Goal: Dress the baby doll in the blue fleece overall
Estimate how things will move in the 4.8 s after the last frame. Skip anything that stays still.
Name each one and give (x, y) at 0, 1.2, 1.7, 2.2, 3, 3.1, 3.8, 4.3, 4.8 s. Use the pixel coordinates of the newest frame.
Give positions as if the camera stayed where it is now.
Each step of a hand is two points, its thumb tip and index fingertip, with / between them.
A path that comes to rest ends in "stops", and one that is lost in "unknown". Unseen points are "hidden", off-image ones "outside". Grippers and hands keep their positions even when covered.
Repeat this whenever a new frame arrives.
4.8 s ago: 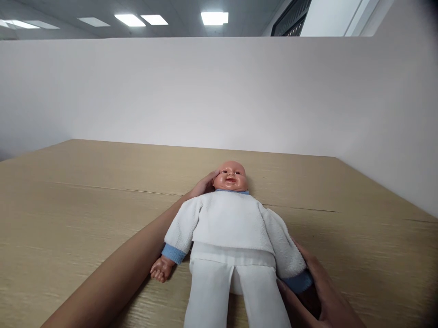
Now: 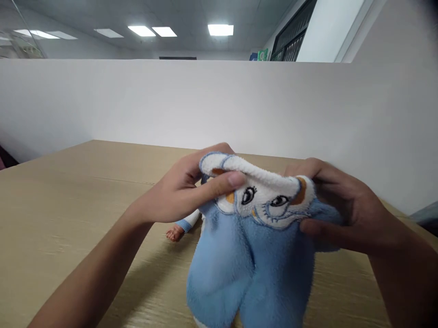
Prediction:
blue fleece overall: (255, 239) (277, 228) (257, 232) (246, 247) (254, 238) (245, 238) (266, 281) (242, 316) (234, 273)
left hand: (248, 183)/(230, 189) (240, 207)/(233, 201) (237, 210)/(231, 201) (252, 219)/(256, 204) (227, 213)/(220, 212) (229, 198)/(225, 201) (217, 317)/(209, 296) outside/(225, 292) (219, 259)/(219, 255)
right hand: (292, 225)/(295, 200) (314, 194)/(312, 192) (290, 202)/(281, 196) (261, 272)/(234, 220) (272, 232)/(237, 206) (290, 300)/(230, 241) outside/(228, 251) (258, 318)/(248, 295) (239, 275)/(236, 236)

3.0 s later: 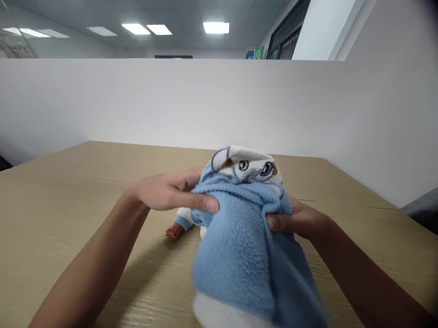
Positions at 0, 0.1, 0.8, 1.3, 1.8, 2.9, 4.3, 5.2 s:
blue fleece overall: (248, 232) (239, 233) (258, 272) (239, 308) (231, 268) (221, 318) (240, 283) (248, 273)
left hand: (221, 208)/(215, 209) (223, 194)/(219, 198) (211, 306)/(204, 289) outside/(222, 287) (216, 256)/(216, 252) (199, 313)/(206, 305) (216, 264)/(209, 225) (256, 262)/(252, 261)
right hand: (265, 227)/(233, 203) (282, 290)/(226, 237) outside/(223, 246) (254, 309)/(244, 288) (236, 270)/(234, 233) (233, 324)/(226, 288) (262, 254)/(240, 243) (277, 271)/(256, 257)

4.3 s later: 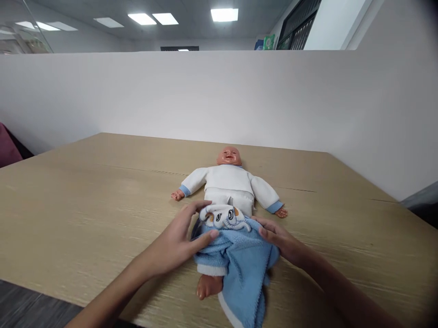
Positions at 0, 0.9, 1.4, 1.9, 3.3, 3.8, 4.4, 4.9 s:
blue fleece overall: (236, 249) (243, 240) (248, 243) (247, 239) (247, 262) (244, 274) (243, 272) (245, 265)
left hand: (216, 230)/(211, 203) (249, 229)/(248, 232) (252, 240)/(254, 245) (233, 261)/(255, 249) (244, 252)/(251, 247) (238, 275)/(253, 239) (247, 269)/(254, 233) (250, 265)/(259, 234)
right hand: (256, 227)/(238, 222) (268, 238)/(252, 231) (269, 227)/(247, 223) unknown

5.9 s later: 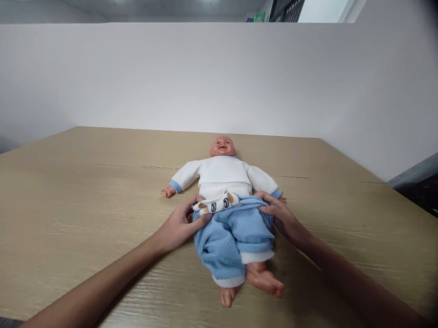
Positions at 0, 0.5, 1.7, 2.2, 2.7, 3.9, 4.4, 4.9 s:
baby doll in white top: (224, 182) (224, 182) (224, 182) (224, 182) (226, 171) stops
blue fleece overall: (233, 230) (234, 233) (228, 226) (227, 227) (233, 219) (227, 223) stops
left hand: (214, 213)/(211, 208) (210, 206)/(211, 199) (205, 187)/(203, 194) (199, 206)/(203, 203) (203, 194)/(208, 190) (202, 195)/(203, 191) (202, 185)/(204, 186) (194, 186)/(194, 187)
right hand: (258, 207)/(255, 205) (258, 207)/(256, 209) (248, 187)/(240, 189) (253, 211)/(245, 199) (256, 195)/(258, 199) (252, 204)/(248, 197) (251, 194)/(254, 200) unknown

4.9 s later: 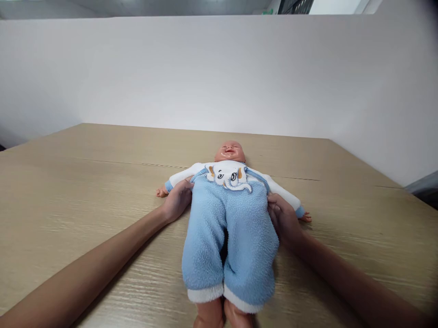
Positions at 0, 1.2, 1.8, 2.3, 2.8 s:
baby doll in white top: (229, 171) (212, 163) stops
blue fleece overall: (229, 223) (225, 221) (224, 213) (222, 211) (217, 210)
left hand: (196, 186)/(196, 187) (192, 172)/(191, 175) (187, 170)/(188, 173) (185, 169)/(187, 171) (186, 179)/(187, 174)

